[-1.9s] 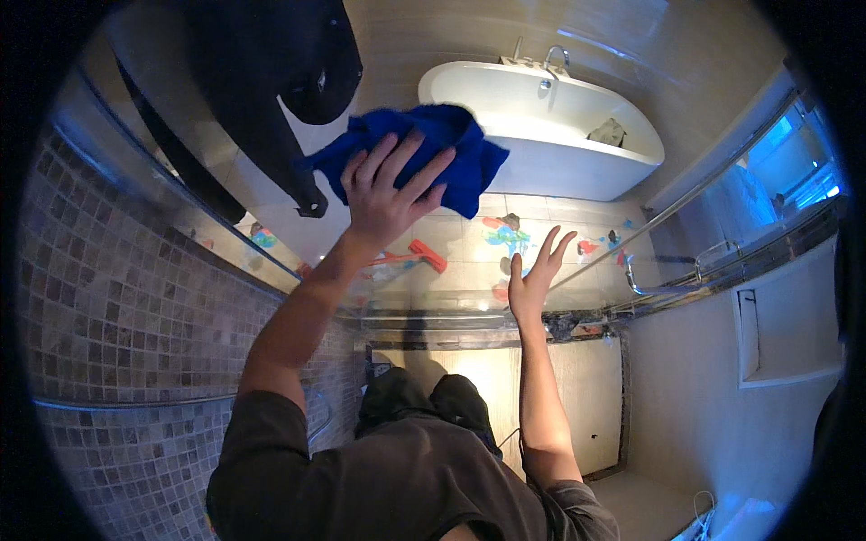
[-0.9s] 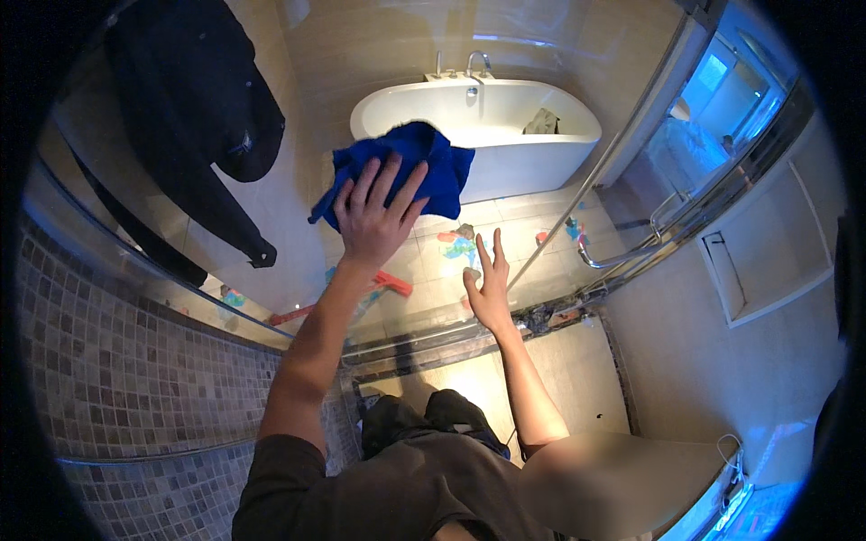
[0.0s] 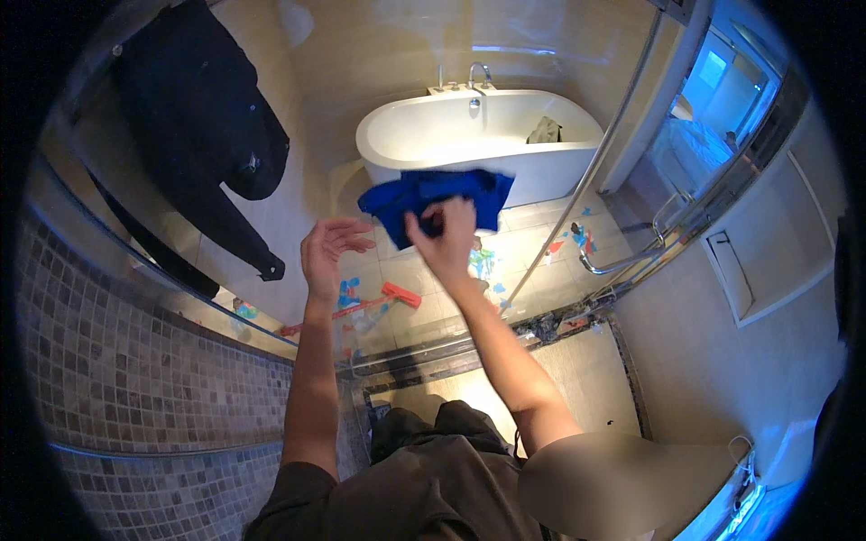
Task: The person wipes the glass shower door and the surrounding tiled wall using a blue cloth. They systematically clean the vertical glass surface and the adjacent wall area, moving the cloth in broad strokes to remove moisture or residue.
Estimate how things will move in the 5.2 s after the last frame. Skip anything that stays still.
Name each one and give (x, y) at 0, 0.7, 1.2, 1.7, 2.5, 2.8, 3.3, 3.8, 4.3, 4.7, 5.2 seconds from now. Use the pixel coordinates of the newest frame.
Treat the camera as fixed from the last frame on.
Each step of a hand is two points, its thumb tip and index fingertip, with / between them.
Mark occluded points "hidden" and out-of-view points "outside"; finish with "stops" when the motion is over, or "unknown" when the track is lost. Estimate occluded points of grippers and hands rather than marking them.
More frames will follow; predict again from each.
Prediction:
blue cleaning cloth: (436, 200) (398, 176) (396, 229) (424, 150) (432, 207) (498, 218) (460, 111) (461, 125) (524, 94) (538, 129) (586, 123)
left hand: (321, 225)/(352, 220) (334, 224)/(362, 223) (372, 236)/(359, 220) (337, 217)/(335, 197) (355, 211)/(356, 174) (360, 209)/(365, 176) (362, 214)/(374, 188) (371, 215)/(385, 188) (364, 215)/(377, 188) (381, 197)/(395, 167) (393, 185)/(407, 150)
right hand: (409, 216)/(430, 216) (402, 133)/(432, 140) (387, 244)/(390, 215) (403, 185)/(393, 153) (418, 229)/(407, 207) (473, 226)/(507, 205) (422, 135)/(439, 87) (414, 153)/(430, 105) (488, 121)/(501, 75) (496, 139)/(533, 105) (554, 141)/(578, 107)

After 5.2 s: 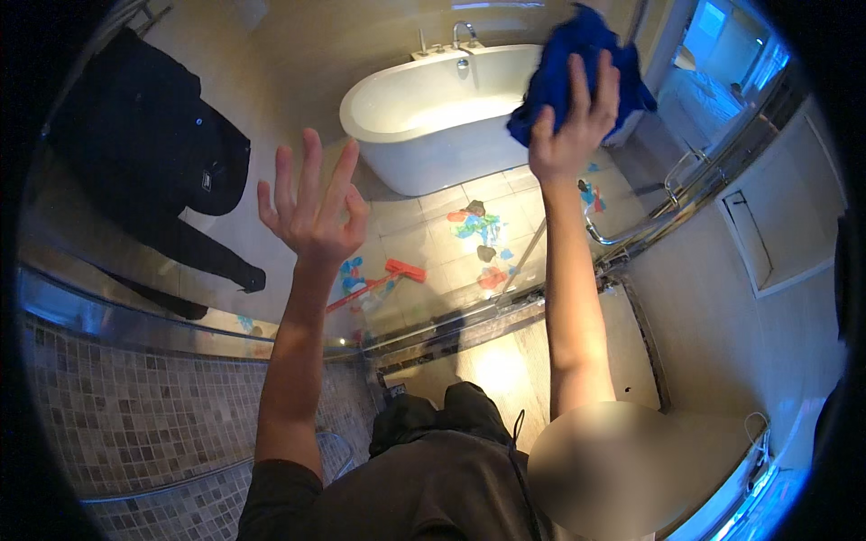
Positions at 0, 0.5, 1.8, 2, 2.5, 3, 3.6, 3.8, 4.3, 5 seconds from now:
blue cleaning cloth: (579, 81) (556, 92) (501, 223) (525, 159) (481, 216) (439, 240) (364, 291) (395, 272) (531, 220) (462, 284)
left hand: (345, 187)/(351, 145) (350, 182)/(354, 139) (359, 185)/(371, 146) (361, 184)/(372, 145) (361, 184)/(373, 147) (362, 187)/(366, 144) (327, 234)/(331, 188) (332, 230)/(325, 191) (335, 221)/(323, 188) (375, 277)/(370, 252)
right hand: (538, 108)/(566, 62) (521, 99)/(568, 56) (485, 225)/(526, 215) (490, 171)/(545, 144) (450, 222)/(487, 199) (412, 253)/(411, 232) (369, 306)/(346, 301) (404, 299)/(383, 284) (518, 216)/(553, 212) (437, 294)/(440, 278)

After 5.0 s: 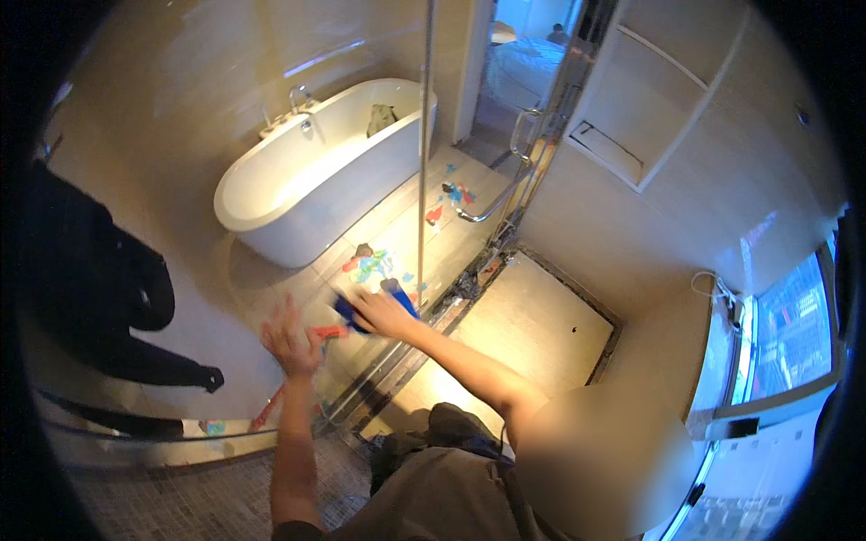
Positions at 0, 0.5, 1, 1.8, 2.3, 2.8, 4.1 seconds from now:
blue cleaning cloth: (376, 304) (580, 455) (584, 304) (525, 204) (502, 187) (445, 21) (437, 29)
left hand: (308, 328)/(295, 308) (409, 423)/(408, 418) (566, 319)/(563, 312) (526, 213)/(511, 209) (512, 187)/(489, 189) (434, 19)/outside (430, 45)/(437, 4)
right hand: (362, 322)/(357, 308) (589, 435)/(577, 441) (592, 298)/(583, 293) (530, 203)/(520, 198) (503, 177)/(471, 159) (496, 61)/(505, 39) (486, 36)/(483, 12)

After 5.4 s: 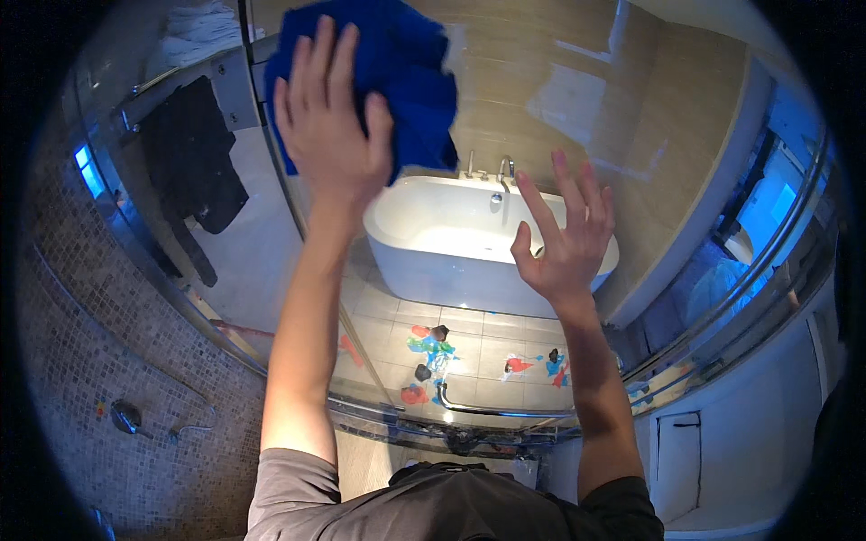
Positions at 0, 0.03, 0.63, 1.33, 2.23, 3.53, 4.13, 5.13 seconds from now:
blue cleaning cloth: (368, 84) (388, 109) (415, 63) (386, 181) (410, 69) (448, 149) (478, 79) (515, 102)
left hand: (387, 106)/(367, 43) (395, 123)/(377, 59) (430, 64)/outside (396, 195)/(388, 140) (416, 77)/(403, 20) (465, 170)/(463, 109) (513, 103)/(503, 30) (547, 132)/(550, 61)
right hand: (531, 225)/(519, 179) (530, 225)/(518, 180) (584, 211)/(586, 158) (573, 206)/(581, 153) (564, 210)/(573, 155) (571, 208)/(579, 155) (569, 207)/(575, 153) (607, 231)/(636, 180)

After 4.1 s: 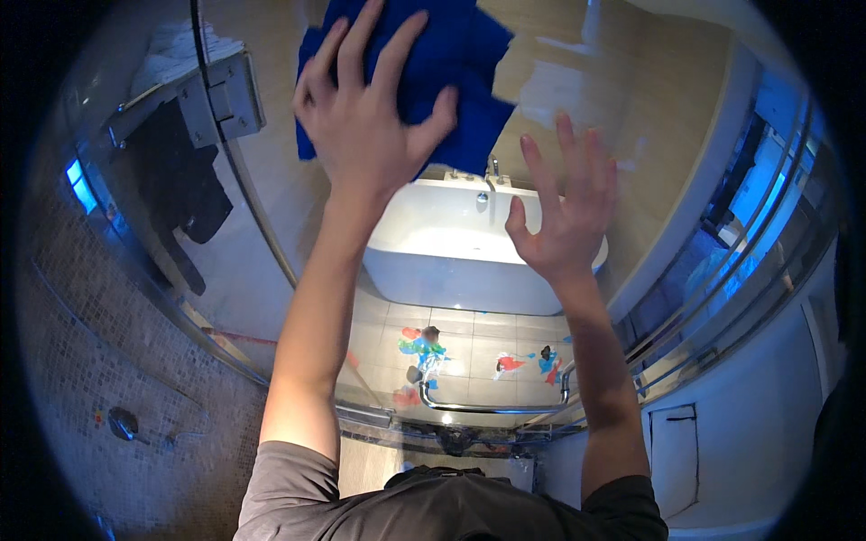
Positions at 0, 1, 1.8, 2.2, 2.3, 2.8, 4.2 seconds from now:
blue cleaning cloth: (409, 78) (447, 97) (382, 109) (355, 193) (318, 164) (312, 222) (335, 271)
left hand: (448, 98)/(428, 28) (486, 123)/(478, 51) (416, 127)/(397, 65) (379, 209)/(356, 158) (351, 176)/(325, 123) (331, 225)/(301, 180) (354, 277)/(323, 247)
right hand: (522, 197)/(520, 141) (568, 220)/(592, 165) (550, 246)/(571, 197) (558, 241)/(581, 195) (560, 241)/(583, 196) (565, 240)/(590, 195) (565, 243)/(593, 196)

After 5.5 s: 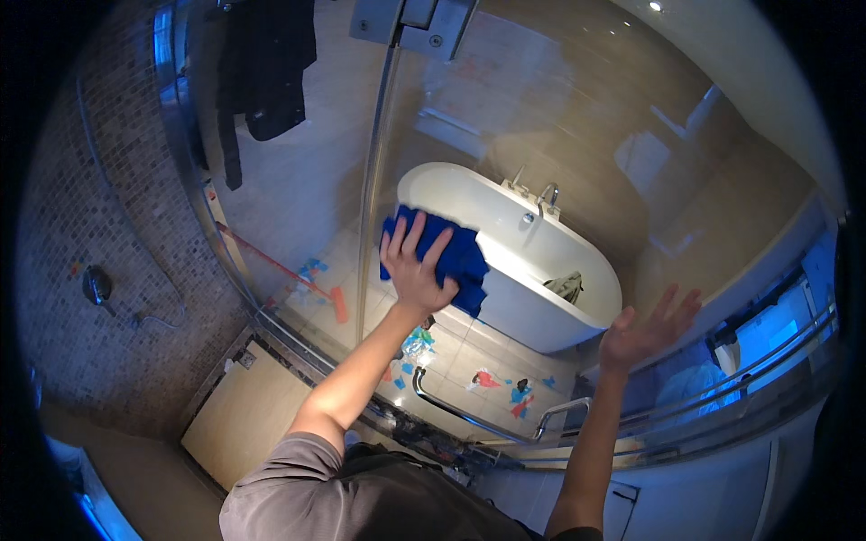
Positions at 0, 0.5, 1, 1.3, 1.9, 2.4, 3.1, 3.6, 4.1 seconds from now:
blue cleaning cloth: (438, 257) (462, 247) (514, 93) (510, 122) (515, 148) (495, 167) (454, 234) (463, 250) (511, 229)
left hand: (451, 269)/(448, 229) (476, 260)/(481, 219) (535, 111)/(546, 38) (521, 143)/(538, 78) (525, 170)/(541, 110) (506, 186)/(519, 130) (465, 253)/(467, 207) (474, 265)/(479, 220) (440, 250)/(428, 167)

